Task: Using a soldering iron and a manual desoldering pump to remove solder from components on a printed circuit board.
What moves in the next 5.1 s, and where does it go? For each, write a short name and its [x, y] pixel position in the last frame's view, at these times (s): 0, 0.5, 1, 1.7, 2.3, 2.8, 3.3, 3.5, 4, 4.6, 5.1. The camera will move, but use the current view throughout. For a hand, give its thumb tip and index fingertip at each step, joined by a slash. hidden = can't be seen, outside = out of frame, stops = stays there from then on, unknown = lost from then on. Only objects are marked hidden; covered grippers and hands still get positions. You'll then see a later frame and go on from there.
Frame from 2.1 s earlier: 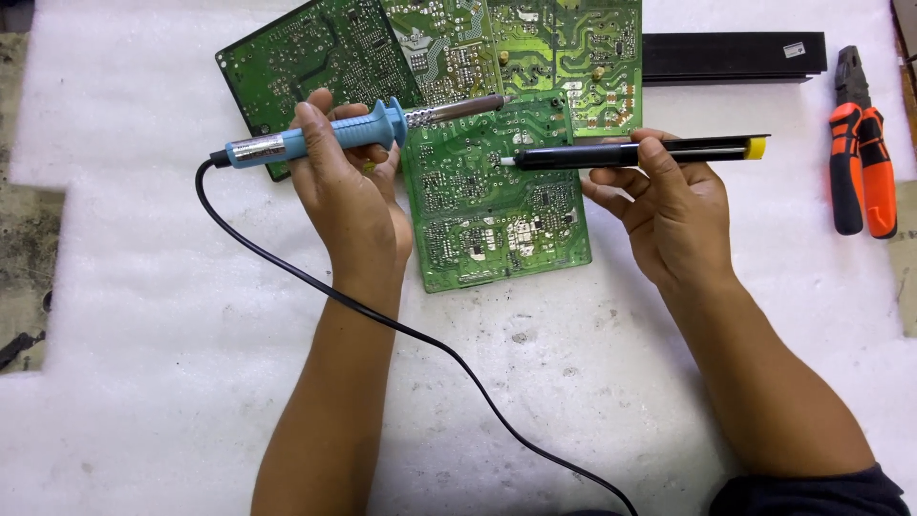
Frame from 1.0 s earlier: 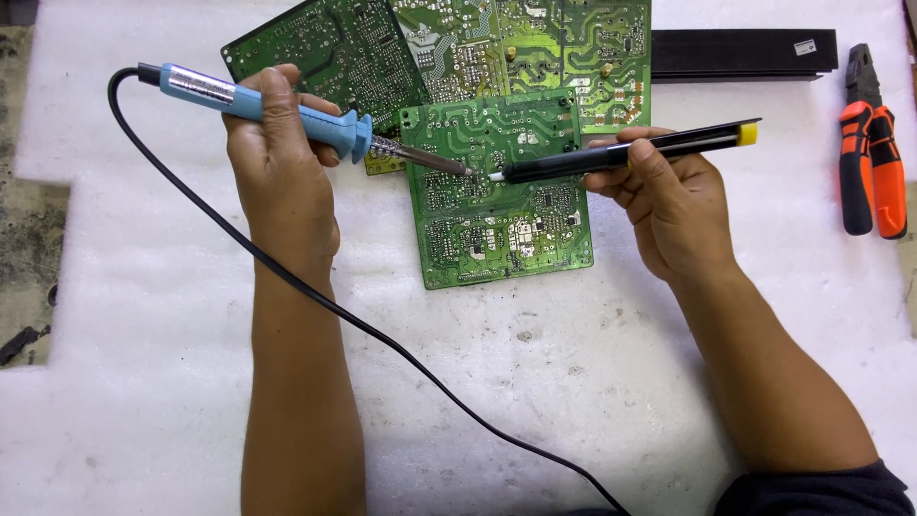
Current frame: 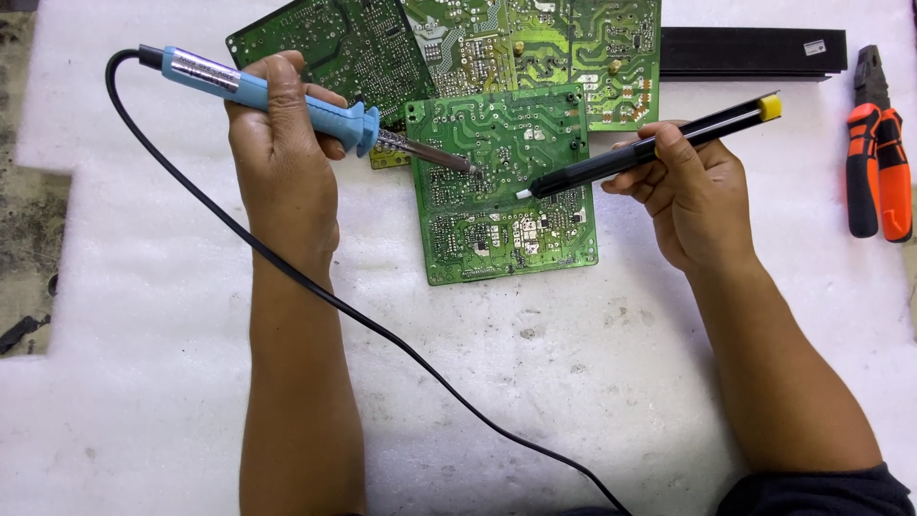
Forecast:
blue soldering iron: [322, 116] [349, 131] [359, 134] [319, 117] [327, 115] [560, 231] [549, 183] [559, 170] [607, 171] [669, 138] [660, 138]
black and yellow desoldering pump: [649, 149] [633, 166] [638, 157] [621, 159] [634, 150] [602, 162] [542, 123] [537, 117] [444, 88] [365, 86] [353, 80]
left hand: [272, 66]/[302, 65] [319, 72]/[347, 77] [332, 78]/[359, 67] [278, 63]/[308, 55] [296, 65]/[327, 49] [592, 252]/[598, 215] [582, 205]/[576, 135] [586, 193]/[570, 121] [496, 150]/[463, 53] [374, 82]/[201, 50] [357, 78]/[338, 47]
right hand: [664, 130]/[643, 136] [636, 152]/[617, 152] [649, 142]/[630, 142] [636, 152]/[630, 141] [632, 164]/[641, 128] [587, 193]/[601, 136] [558, 221]/[538, 177] [578, 223]/[634, 87] [560, 175]/[572, 153] [716, 106]/[672, 132] [704, 107]/[657, 128]

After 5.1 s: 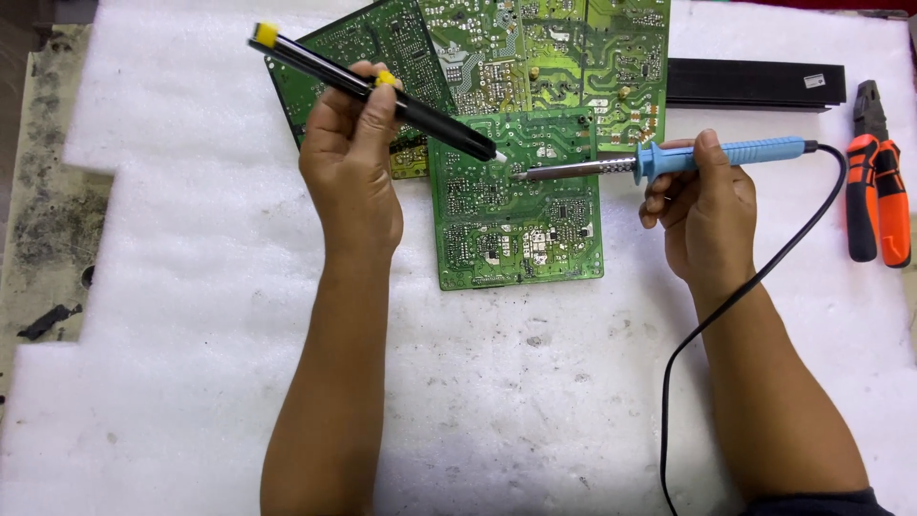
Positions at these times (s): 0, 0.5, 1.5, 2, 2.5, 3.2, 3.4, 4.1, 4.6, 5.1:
blue soldering iron: [666, 161] [673, 151] [663, 189] [672, 199] [657, 210] [672, 241] [670, 252] [641, 297] [679, 239] [715, 232]
black and yellow desoldering pump: [383, 97] [339, 119] [367, 155] [390, 161] [392, 165] [402, 170] [402, 169] [412, 175] [407, 174] [415, 172]
left hand: [386, 96]/[370, 68] [321, 73]/[352, 67] [386, 145]/[382, 123] [433, 163]/[434, 142] [366, 170]/[426, 167] [385, 178]/[442, 174] [389, 177]/[443, 173] [408, 187]/[457, 184] [404, 187]/[451, 180] [414, 185]/[459, 180]
right hand: [708, 133]/[663, 151] [722, 130]/[676, 150] [725, 179]/[663, 170] [727, 177]/[671, 187] [708, 189]/[653, 198] [692, 233]/[682, 225] [693, 246]/[683, 234] [630, 321]/[644, 284] [694, 239]/[687, 223] [749, 225]/[734, 215]

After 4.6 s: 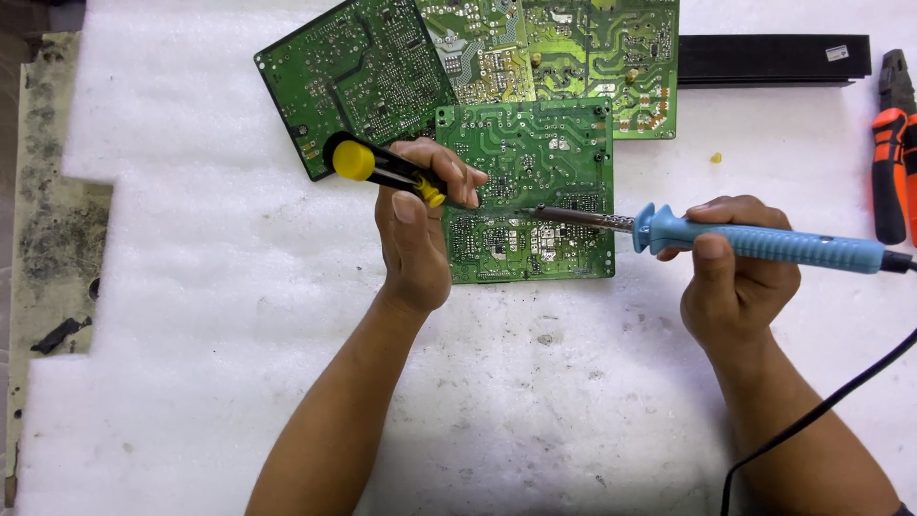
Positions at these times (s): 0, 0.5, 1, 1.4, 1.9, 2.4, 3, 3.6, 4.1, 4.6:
blue soldering iron: [695, 234] [734, 225] [737, 205] [719, 199] [703, 197] [714, 182] [712, 173] [723, 165] [739, 157] [709, 158]
right hand: [712, 234]/[703, 216] [772, 217]/[754, 206] [782, 199]/[753, 192] [760, 181]/[725, 185] [741, 174]/[707, 182] [758, 163]/[723, 166] [758, 159]/[721, 159] [777, 155]/[738, 153] [799, 148]/[759, 144] [759, 155]/[726, 147]

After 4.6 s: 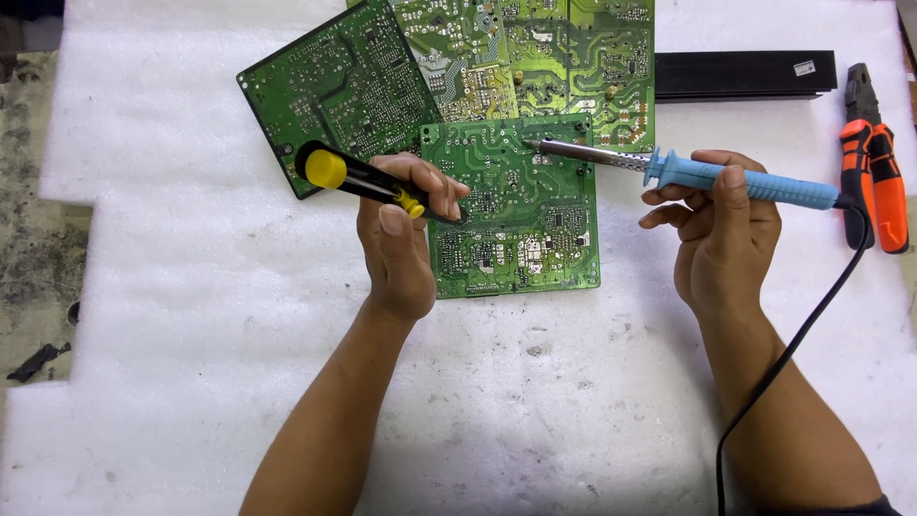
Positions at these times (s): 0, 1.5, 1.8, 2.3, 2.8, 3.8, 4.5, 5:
blue soldering iron: [685, 171] [624, 221] [623, 225] [616, 257] [670, 240] [705, 212] [689, 210] [688, 203]
black and yellow desoldering pump: [387, 189] [343, 170] stops
left hand: [392, 206]/[433, 189] [334, 177]/[383, 163] [340, 177]/[387, 163] [357, 183]/[396, 166] stops
right hand: [732, 168]/[701, 159] [665, 217]/[633, 206] [664, 219]/[632, 210] [647, 253]/[618, 238] [707, 221]/[673, 221] [748, 178]/[708, 197] [729, 178]/[690, 196] [734, 174]/[689, 188]

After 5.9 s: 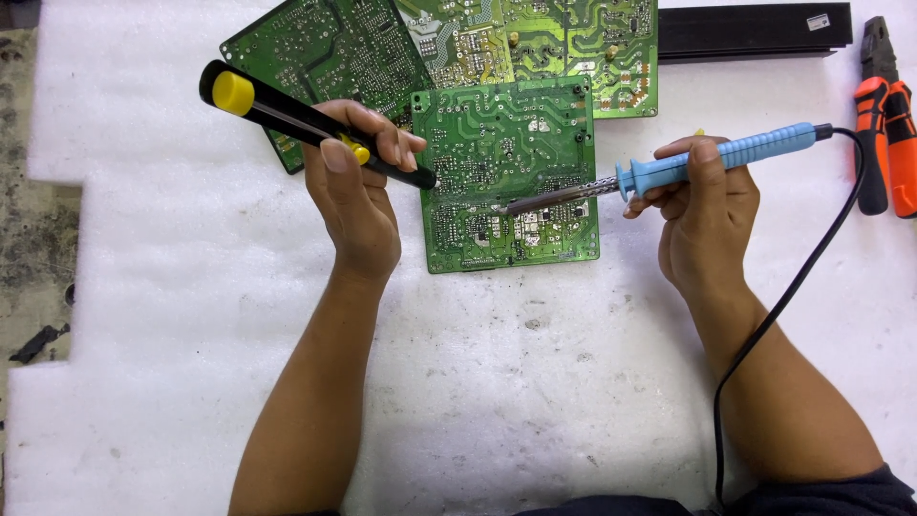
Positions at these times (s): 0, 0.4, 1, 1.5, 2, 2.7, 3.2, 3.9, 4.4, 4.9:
blue soldering iron: [659, 172] [655, 167] [614, 170] [662, 155] [677, 151] [605, 166] [597, 169] [601, 184] [596, 190] [606, 194]
black and yellow desoldering pump: [332, 136] [333, 137] [331, 133] [333, 135] [333, 134] [335, 137] [321, 135] [294, 137] [299, 135] [303, 135]
left hand: [333, 143]/[376, 129] [337, 146]/[376, 130] [318, 143]/[372, 120] [335, 145]/[377, 127] [339, 144]/[379, 130] [333, 149]/[381, 124] [308, 141]/[363, 119] [287, 136]/[333, 121] [294, 138]/[339, 123] [298, 141]/[344, 123]
right hand: [704, 144]/[663, 157] [703, 142]/[659, 152] [661, 154]/[619, 151] [715, 136]/[673, 140] [730, 136]/[691, 136] [650, 161]/[618, 141] [640, 169]/[612, 148] [637, 180]/[612, 166] [630, 191]/[606, 173] [637, 190]/[613, 174]

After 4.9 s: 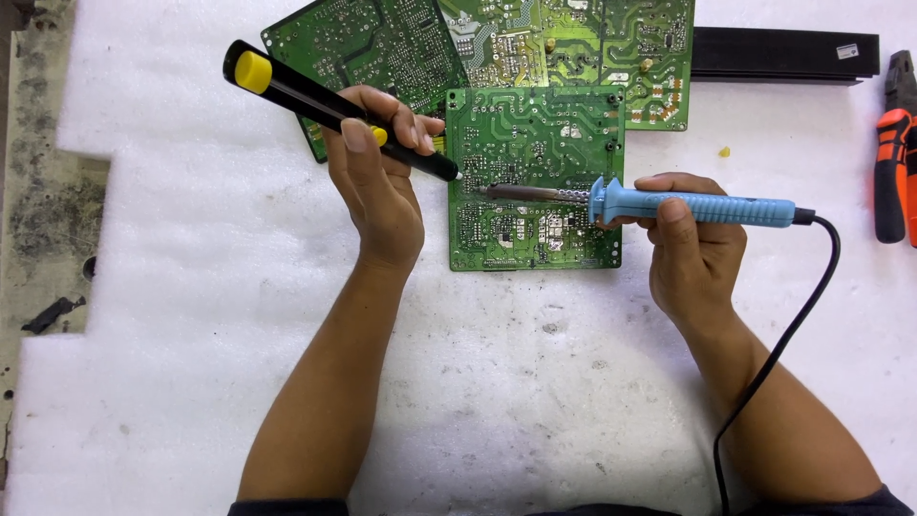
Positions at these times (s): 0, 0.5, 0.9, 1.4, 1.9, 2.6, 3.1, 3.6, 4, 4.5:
blue soldering iron: [636, 204] [699, 175] [709, 167] [701, 170] [704, 163] [719, 163] [717, 145] [723, 131] [712, 135] [725, 136]
black and yellow desoldering pump: [354, 122] [357, 124] [377, 132] [388, 135] stops
left hand: [352, 126]/[392, 114] [359, 136]/[394, 115] [400, 151]/[406, 115] [427, 160]/[420, 114] stops
right hand: [668, 201]/[644, 184] [745, 166]/[713, 162] [757, 157]/[724, 153] [751, 159]/[717, 157] [755, 154]/[718, 151] [770, 148]/[729, 151] [774, 123]/[726, 133] [785, 103]/[730, 121] [768, 108]/[718, 125] [783, 111]/[734, 125]

